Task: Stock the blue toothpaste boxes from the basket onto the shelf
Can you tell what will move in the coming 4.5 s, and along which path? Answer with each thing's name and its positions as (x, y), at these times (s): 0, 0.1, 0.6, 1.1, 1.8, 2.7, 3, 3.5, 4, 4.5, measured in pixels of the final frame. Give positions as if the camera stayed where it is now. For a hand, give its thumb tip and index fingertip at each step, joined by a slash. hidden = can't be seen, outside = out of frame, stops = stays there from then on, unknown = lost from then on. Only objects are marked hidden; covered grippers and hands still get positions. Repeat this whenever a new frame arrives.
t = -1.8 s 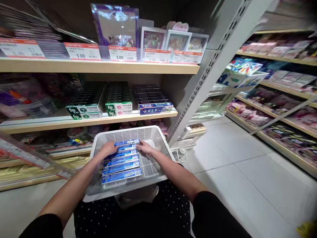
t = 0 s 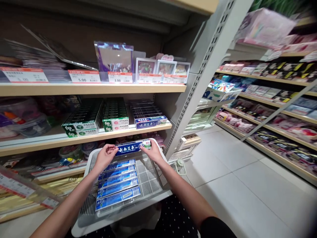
blue toothpaste box: (133, 147) (137, 141) (153, 116) (151, 114) stops
blue toothpaste box: (119, 165) (119, 165) (119, 165) (119, 165) (119, 165) (123, 162) (124, 162) (124, 162) (126, 161) (125, 164)
left hand: (119, 148)/(115, 147) (123, 143)/(119, 140) (141, 117)/(140, 113) (139, 113)/(138, 111) (123, 139)/(124, 135) (111, 166)/(108, 159) (111, 167)/(109, 165) (111, 167)/(110, 164) (113, 166)/(112, 164) (115, 161)/(114, 160)
right hand: (142, 147)/(147, 140) (147, 142)/(154, 132) (162, 116)/(168, 107) (159, 113)/(164, 106) (149, 134)/(149, 124) (135, 162)/(135, 156) (136, 161)/(135, 156) (136, 163)/(136, 158) (138, 163)/(138, 158) (138, 160)/(138, 158)

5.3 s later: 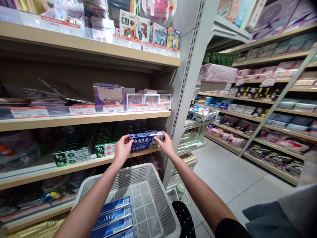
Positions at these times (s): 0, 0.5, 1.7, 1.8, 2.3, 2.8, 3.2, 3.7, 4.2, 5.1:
blue toothpaste box: (115, 204) (115, 204) (115, 204) (113, 204) (113, 199) (114, 196) (114, 195) (125, 168) (145, 138) (143, 137)
left hand: (133, 140)/(131, 135) (133, 140)/(131, 134) (102, 202)/(107, 190) (96, 214)/(102, 204) (94, 209)/(99, 202) (94, 213)/(101, 199) (98, 209)/(104, 192) (111, 174)/(106, 163) (133, 142)/(130, 136) (131, 139)/(130, 135)
right hand: (156, 137)/(161, 130) (154, 139)/(156, 129) (131, 195)/(127, 178) (129, 208)/(125, 189) (124, 198)/(122, 188) (125, 195)/(125, 188) (124, 192)/(125, 189) (138, 165)/(142, 154) (153, 137)/(158, 130) (151, 135)/(156, 127)

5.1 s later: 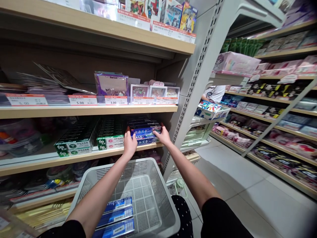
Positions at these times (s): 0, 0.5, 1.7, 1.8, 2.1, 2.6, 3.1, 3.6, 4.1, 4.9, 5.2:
blue toothpaste box: (117, 204) (117, 204) (120, 186) (120, 185) (120, 185) (121, 183) (123, 177) (148, 133) (147, 133) stops
blue toothpaste box: (115, 216) (115, 216) (115, 216) (115, 216) (115, 216) (115, 216) (115, 216) (115, 216) (115, 216) (123, 194) (121, 194)
left hand: (134, 134)/(132, 129) (111, 205)/(118, 180) (109, 190)/(114, 180) (108, 189)/(109, 179) (106, 184)/(105, 182) (109, 182)/(106, 184) (109, 180)/(105, 178) (134, 137)/(132, 134) (133, 133)/(131, 131) (105, 214)/(111, 194) (106, 210)/(108, 191)
right hand: (154, 131)/(160, 122) (131, 191)/(129, 169) (130, 181)/(128, 176) (131, 181)/(131, 174) (132, 180)/(135, 175) (132, 176)/(136, 175) (134, 172)/(138, 168) (157, 134)/(162, 126) (155, 131)/(159, 125) (135, 207)/(132, 181) (131, 197)/(129, 182)

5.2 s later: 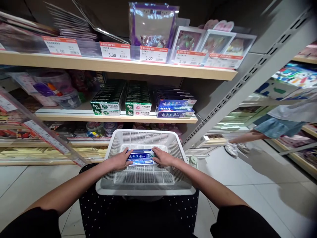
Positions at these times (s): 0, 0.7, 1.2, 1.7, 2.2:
blue toothpaste box: (141, 155) (142, 151) (142, 151) (174, 107) (177, 106)
left hand: (132, 163)/(133, 150) (130, 154)/(133, 148) (129, 150)/(132, 146) (158, 111)/(159, 103) (166, 107)/(168, 100)
right hand: (152, 159)/(151, 148) (153, 151)/(153, 146) (154, 150)/(155, 147) (196, 110)/(200, 103) (193, 109)/(201, 100)

